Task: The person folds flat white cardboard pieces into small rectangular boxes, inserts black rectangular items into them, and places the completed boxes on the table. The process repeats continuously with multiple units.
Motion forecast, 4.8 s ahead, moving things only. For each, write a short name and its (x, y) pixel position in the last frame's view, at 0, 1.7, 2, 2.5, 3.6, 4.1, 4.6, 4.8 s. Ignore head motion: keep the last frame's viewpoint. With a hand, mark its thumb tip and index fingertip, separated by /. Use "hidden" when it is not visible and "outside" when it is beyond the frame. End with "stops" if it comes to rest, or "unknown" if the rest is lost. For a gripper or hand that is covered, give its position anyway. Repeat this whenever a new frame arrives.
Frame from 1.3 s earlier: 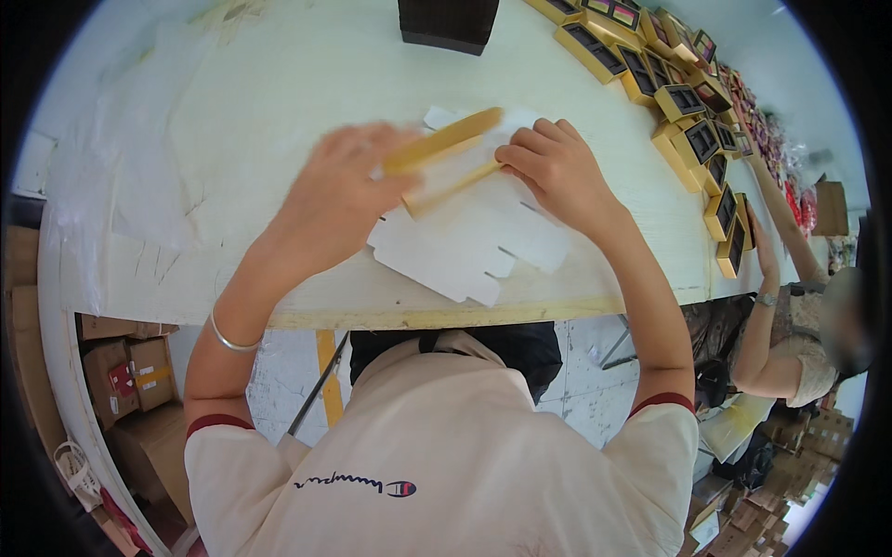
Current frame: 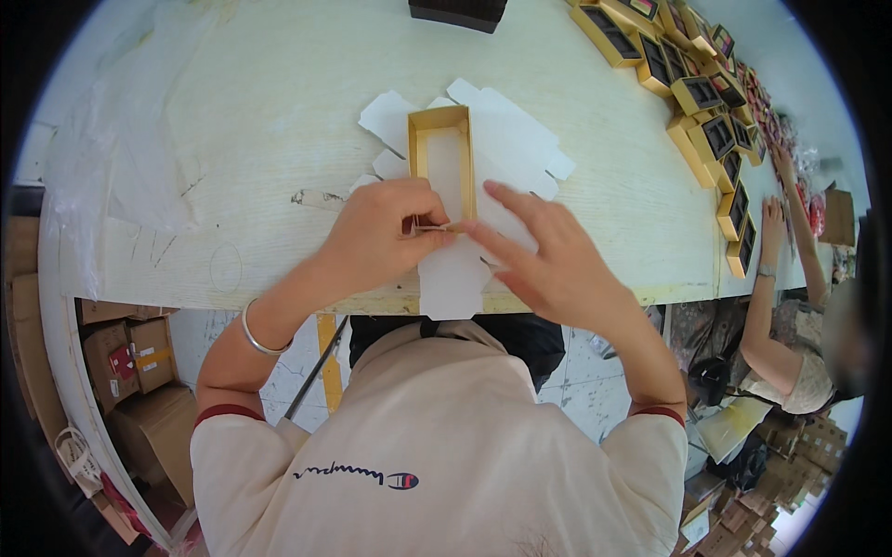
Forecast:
gold cardboard box: (442, 174) (466, 166) (459, 159) (456, 180) (501, 194) (508, 196) (502, 171) (500, 169)
black plastic tray insert: hidden hidden hidden outside (506, 187) (513, 189) (505, 166) (502, 166)
left hand: (445, 235)/(434, 232) (438, 229)/(437, 219) (435, 228)/(436, 171) (425, 223)/(429, 142) (460, 226)/(483, 143) (469, 229)/(500, 153) (493, 231)/(531, 150) (489, 227)/(528, 154)
right hand: (503, 266)/(477, 215) (475, 210)/(469, 191) (517, 153)/(496, 120) outside (527, 164)/(553, 168) (554, 220)/(539, 190) (545, 219)/(530, 190) (542, 221)/(527, 189)

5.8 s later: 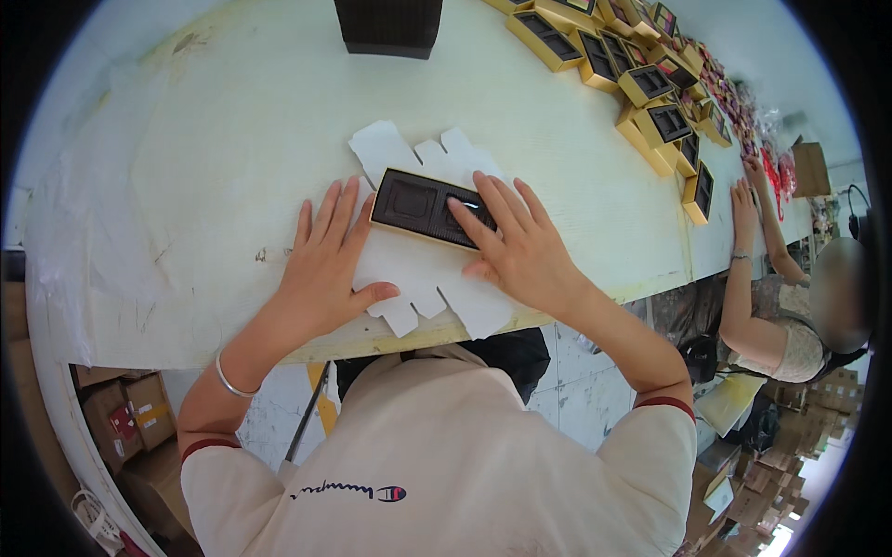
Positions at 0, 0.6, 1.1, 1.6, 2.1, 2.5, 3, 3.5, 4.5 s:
gold cardboard box: (435, 213) (587, 99) stops
black plastic tray insert: (435, 207) (592, 92) stops
gold and white folding cardboard box: (439, 251) (432, 227) (431, 206) (429, 203) (427, 192) (443, 142) (427, 218) (425, 208) (424, 194)
left hand: (392, 291)/(366, 199) (409, 324)/(392, 260) (413, 254)/(407, 246) (409, 266)/(414, 245) (407, 231)/(409, 222) (429, 242)/(418, 180) (413, 184)/(412, 174) (437, 270)/(446, 221) (385, 162)/(391, 131)
right hand: (470, 260)/(459, 206) (464, 329)/(463, 273) (472, 252)/(479, 251) (476, 254)/(469, 235) (471, 232)/(466, 223) (474, 183)/(475, 182) (508, 269)/(495, 251) (458, 232)/(465, 216) (449, 237)/(449, 227)

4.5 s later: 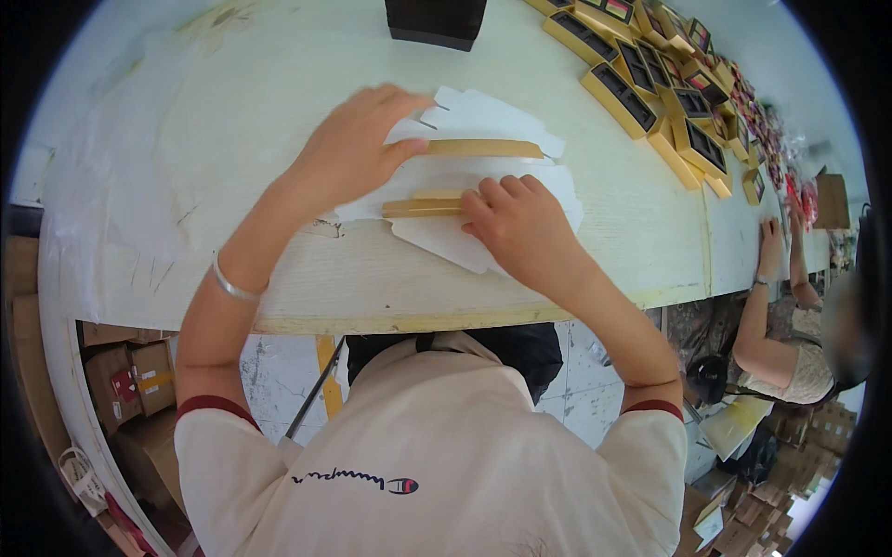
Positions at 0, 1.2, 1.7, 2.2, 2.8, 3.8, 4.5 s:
gold and white folding cardboard box: (457, 178) (460, 180) (450, 182) (447, 175) (461, 171) (430, 194) (437, 198)
left hand: (423, 143)/(430, 115) (467, 250)/(466, 235) (457, 242)/(453, 239) (451, 229)/(450, 215) (407, 208)/(425, 180) (444, 261)/(445, 230) (436, 267)/(436, 255)
right hand: (478, 224)/(479, 214) (483, 247)/(477, 217) (490, 279)/(477, 244) (475, 238)/(472, 222) (520, 183)/(510, 165) (463, 247)/(470, 234) (469, 284)/(453, 251)

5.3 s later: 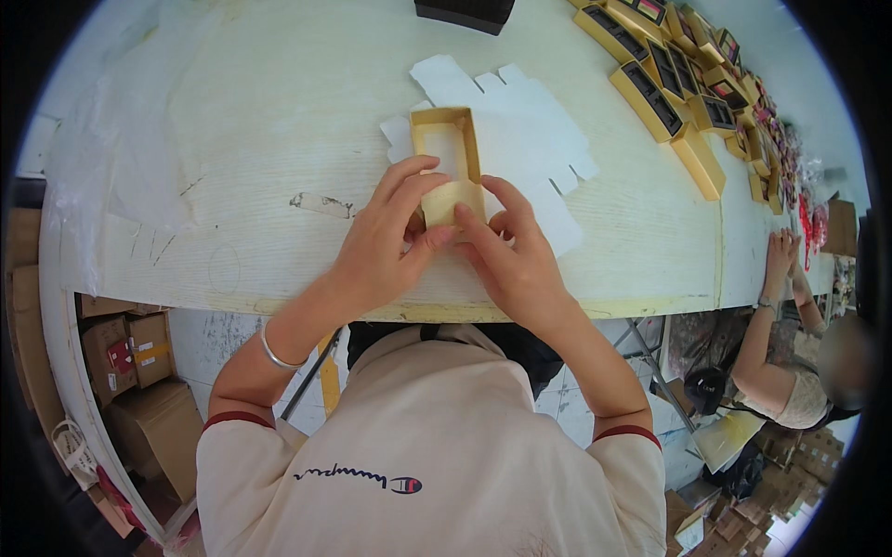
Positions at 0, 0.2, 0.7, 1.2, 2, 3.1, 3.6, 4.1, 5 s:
gold and white folding cardboard box: (447, 167) (447, 165) (465, 173) (513, 175) (493, 189) (497, 199) (492, 192) (491, 186) (478, 180)
black plastic tray insert: hidden hidden hidden outside (549, 205) (502, 191) (492, 188) (492, 180) (478, 176)
left hand: (444, 232)/(449, 187) (440, 234)/(447, 212) (441, 244)/(423, 222) (459, 211)/(489, 149) (437, 213)/(479, 137) (449, 220)/(487, 156) (474, 234)/(502, 158) (481, 214)/(494, 146) (459, 196)/(496, 150)
right hand: (472, 241)/(463, 212) (470, 241)/(461, 217) (500, 132)/(502, 116) outside (611, 182)/(605, 205) (554, 239)/(536, 183) (553, 218)/(531, 196) (535, 217)/(521, 201) (530, 212)/(531, 197)

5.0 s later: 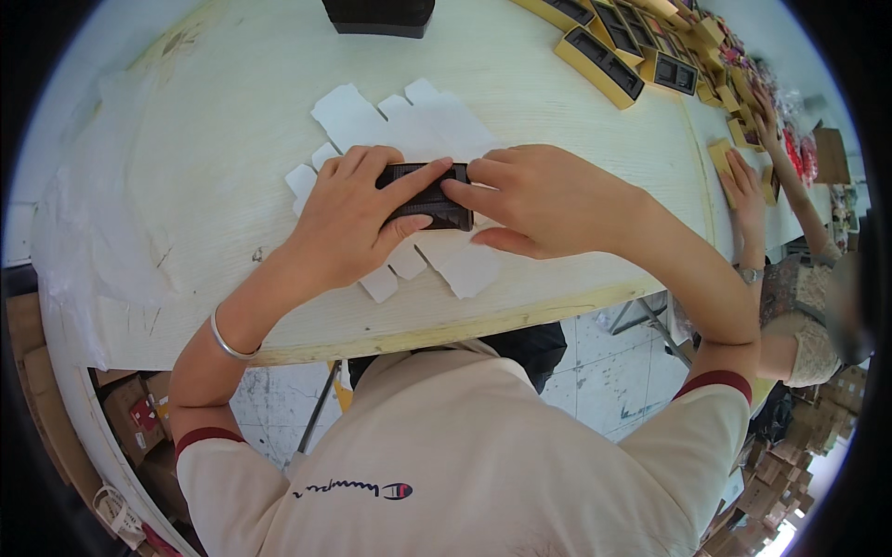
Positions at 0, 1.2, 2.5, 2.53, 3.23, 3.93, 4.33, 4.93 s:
gold and white folding cardboard box: (425, 199) (527, 76) (558, 83) stops
black plastic tray insert: (425, 195) (531, 66) (565, 77) stops
gold and white folding cardboard box: hidden (412, 193) (389, 186) (390, 184) (386, 179) (375, 159) (388, 212) (393, 180)
stack of flat white cardboard blanks: (401, 189) (409, 197) (368, 190) stops
left hand: (411, 217)/(440, 162) (384, 258)/(379, 151) (379, 267)/(375, 248) (380, 255)/(376, 235) (379, 239)/(374, 229) (356, 176)/(369, 162) (390, 186)/(381, 168) (374, 243)/(382, 222)
right hand: (487, 219)/(486, 203) (555, 119)/(565, 61) (467, 235)/(456, 214) (459, 224)/(451, 205) (452, 218)/(447, 208) (391, 285)/(370, 253) (480, 251)/(469, 239) (418, 220)/(415, 186)

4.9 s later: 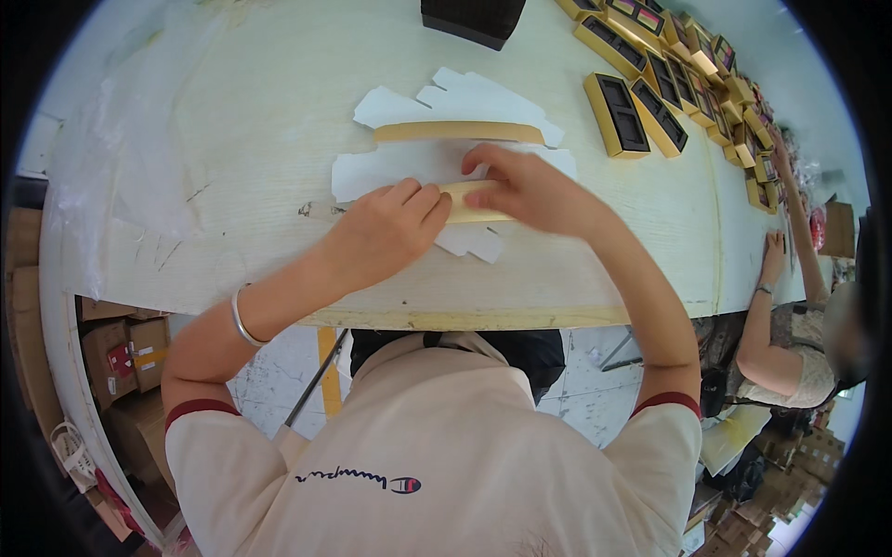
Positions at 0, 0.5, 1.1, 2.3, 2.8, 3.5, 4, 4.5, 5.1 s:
gold and white folding cardboard box: (454, 170) (460, 164) (462, 164) (450, 170) (453, 163) (469, 183) (454, 179) (451, 164) (459, 173)
left hand: (422, 224)/(435, 206) (433, 185)/(436, 172) (421, 156)/(454, 128) (445, 227)/(449, 220) (447, 214)/(456, 190) (417, 218)/(426, 209) (436, 253)/(444, 226) (447, 234)/(449, 215) (432, 236)/(453, 221)
right hand: (470, 211)/(473, 180) (486, 186)/(483, 180) (508, 209)/(500, 190) (480, 298)/(465, 249) (474, 203)/(479, 187) (507, 202)/(507, 189) (514, 246)/(489, 211) (471, 233)/(481, 224) (466, 239)/(469, 233)

